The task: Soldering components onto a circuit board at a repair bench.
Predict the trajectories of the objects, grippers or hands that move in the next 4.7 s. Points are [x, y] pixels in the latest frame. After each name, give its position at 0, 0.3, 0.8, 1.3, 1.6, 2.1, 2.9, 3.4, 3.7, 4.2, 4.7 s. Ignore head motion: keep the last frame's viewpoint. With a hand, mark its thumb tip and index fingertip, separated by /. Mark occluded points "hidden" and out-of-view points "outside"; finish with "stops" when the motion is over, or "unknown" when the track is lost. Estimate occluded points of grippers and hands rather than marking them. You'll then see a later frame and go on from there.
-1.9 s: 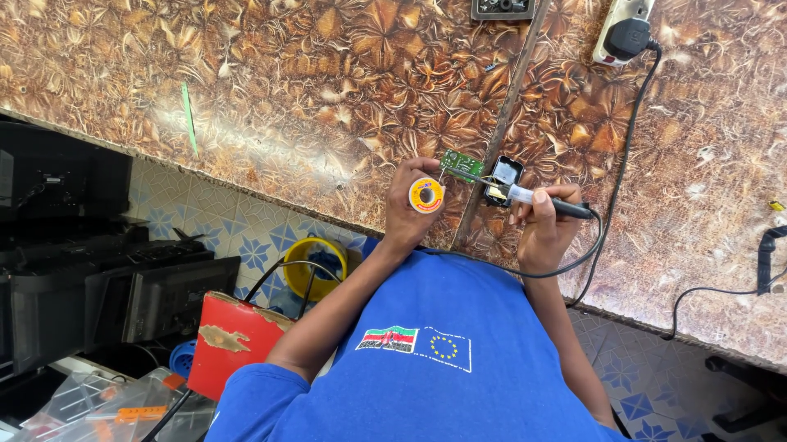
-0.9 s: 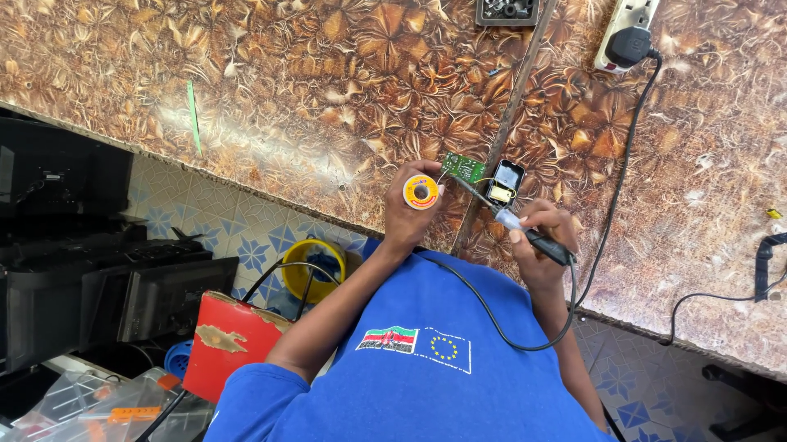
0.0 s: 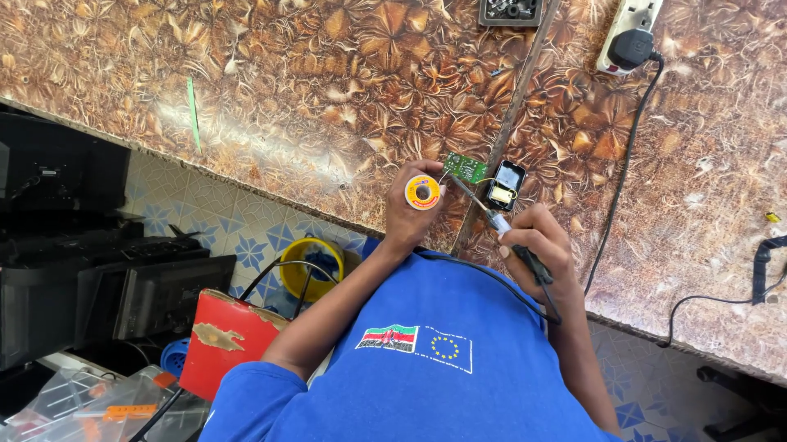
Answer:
soldering iron: [500, 225] [504, 220] [503, 219] [504, 220] [505, 219] [506, 220] [507, 220] [511, 220] [533, 220] [532, 226] [534, 227]
right hand: [503, 246]/[499, 240] [504, 241]/[502, 233] [504, 238]/[503, 231] [504, 238]/[505, 230] [506, 238]/[506, 231] [506, 237]/[505, 230] [508, 238]/[507, 230] [514, 239]/[514, 233] [536, 238]/[541, 231] [533, 239]/[541, 226] [536, 246]/[543, 231]

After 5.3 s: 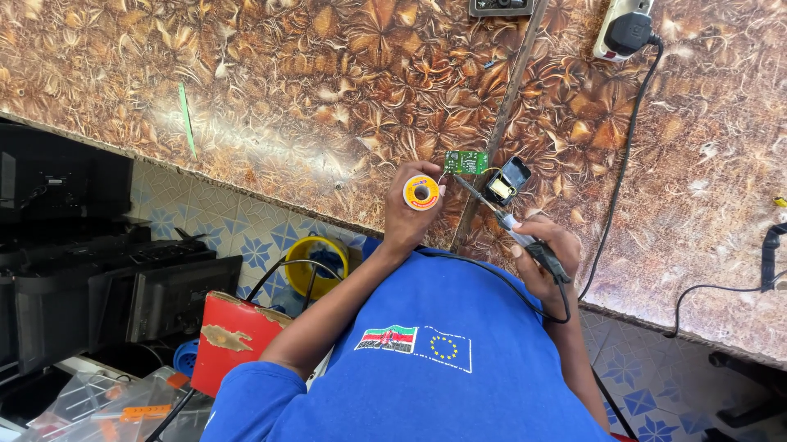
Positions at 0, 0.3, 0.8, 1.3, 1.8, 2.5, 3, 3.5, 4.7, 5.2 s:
soldering iron: [512, 225] [507, 222] [502, 219] [502, 217] [502, 217] [501, 219] [499, 219] [499, 219] [602, 190] [601, 193]
orange solder wire spool: [421, 193] [421, 192] [423, 192] [425, 192] [424, 192] [426, 194] [425, 192] [424, 192] [401, 155] [393, 151]
left hand: [443, 187]/[437, 185] [446, 187]/[442, 186] [446, 187]/[439, 185] [447, 187]/[441, 185] [448, 187]/[440, 186] [449, 187]/[442, 186] [447, 186]/[439, 187] [447, 186]/[439, 188] [425, 151]/[404, 141] [420, 162]/[413, 143]
right hand: [516, 247]/[516, 232] [510, 243]/[509, 228] [506, 241]/[503, 226] [506, 239]/[502, 224] [504, 239]/[503, 225] [503, 242]/[504, 226] [501, 241]/[501, 226] [501, 241]/[501, 227] [617, 215]/[624, 188] [616, 211]/[618, 191]

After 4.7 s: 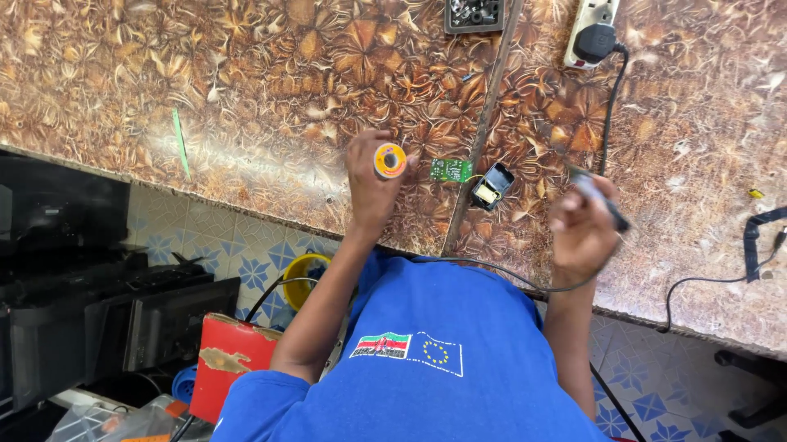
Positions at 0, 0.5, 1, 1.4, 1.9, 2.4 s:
soldering iron: [585, 185] [585, 188] [586, 193] [582, 196] [576, 194] [571, 155]
left hand: [413, 156]/[393, 147] [408, 166]/[401, 148] [441, 191]/[427, 144] [451, 183]/[443, 154] [456, 180]/[440, 160] [452, 178]/[436, 150]
right hand: [602, 209]/[607, 182] [601, 205]/[601, 185] [597, 211]/[599, 186] [592, 215]/[593, 189] [586, 211]/[585, 185] [568, 178]/[571, 145]

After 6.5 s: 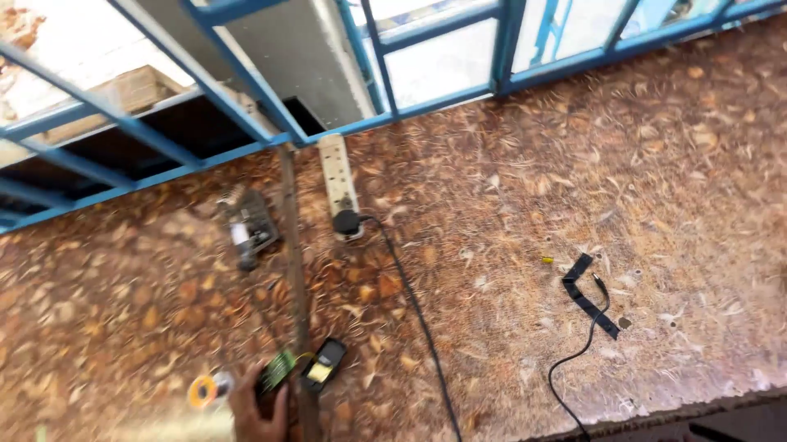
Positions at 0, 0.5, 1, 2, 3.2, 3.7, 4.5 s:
green circuit board: [275, 371] [272, 368] [270, 368] [270, 368] [305, 363] [223, 420] [198, 432]
black charger casing: [323, 365] [323, 365] [323, 365] [323, 365] [341, 383] outside outside
green-handled wire cutters: hidden outside [441, 322] [409, 328] [409, 328] [409, 328] [410, 315]
left hand: [284, 386]/[262, 363] [261, 395]/[231, 370] outside/[223, 401] [212, 428]/[201, 412] [205, 418]/[187, 400] outside/[202, 383] [152, 438]/[214, 407]

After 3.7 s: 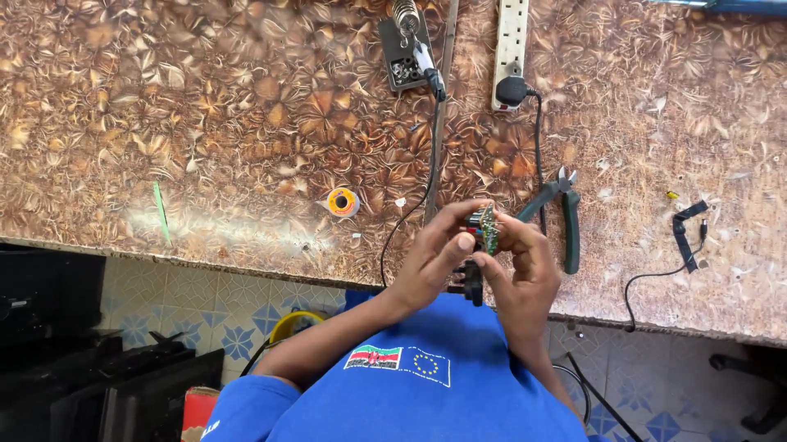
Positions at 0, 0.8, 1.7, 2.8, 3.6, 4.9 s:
green circuit board: [487, 230] [455, 232] [460, 228] [461, 266] [448, 248] [448, 247]
black charger casing: [473, 282] [449, 278] [453, 274] [449, 303] [463, 274] [461, 267]
green-handled wire cutters: [558, 209] [552, 202] [505, 228] [518, 240] [485, 243] [479, 250]
left hand: [470, 235]/[484, 195] [446, 224]/[475, 218] [452, 220]/[477, 212] [452, 257]/[474, 252] [436, 267]/[447, 222] [443, 267]/[447, 227]
right hand: [473, 253]/[503, 216] [562, 213]/[593, 211] [506, 236]/[507, 198] [520, 218]/[521, 209] [494, 222]/[489, 213] [491, 227]/[484, 225]

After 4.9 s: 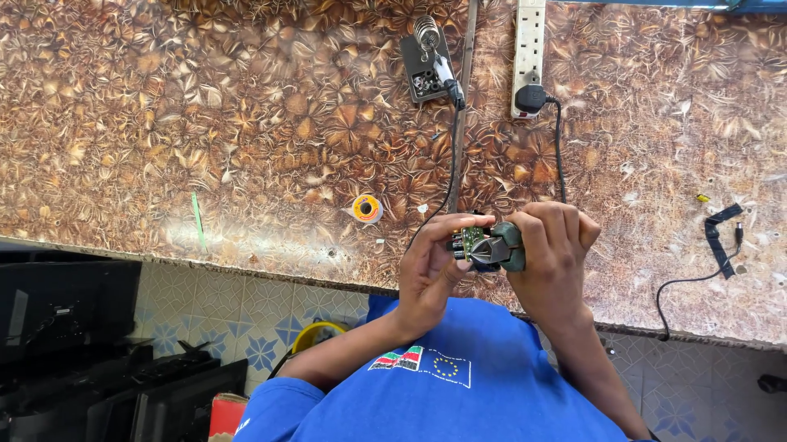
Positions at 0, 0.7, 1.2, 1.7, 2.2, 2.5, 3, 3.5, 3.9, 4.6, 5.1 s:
green circuit board: [472, 242] [472, 246] [474, 240] [466, 227] [468, 227] [468, 227] [474, 232] [487, 241] stops
green-handled wire cutters: [502, 248] [508, 251] [508, 244] [515, 209] [528, 217] [535, 225] [521, 226] [516, 244] [520, 247] stops
left hand: [467, 260]/[471, 222] [471, 259]/[477, 223] [472, 251]/[477, 219] [456, 231]/[469, 205] [458, 226]/[473, 205] [458, 226]/[474, 206] [466, 232]/[481, 211] [484, 253]/[490, 226] stops
right hand: [513, 225]/[507, 223] [502, 233]/[513, 235] [501, 235]/[506, 236] [511, 235]/[519, 223] [520, 244]/[521, 210] [516, 242]/[511, 208] [508, 240]/[516, 220] [521, 235]/[517, 220] [523, 235]/[523, 221] [521, 234]/[520, 229] [512, 235]/[519, 230]

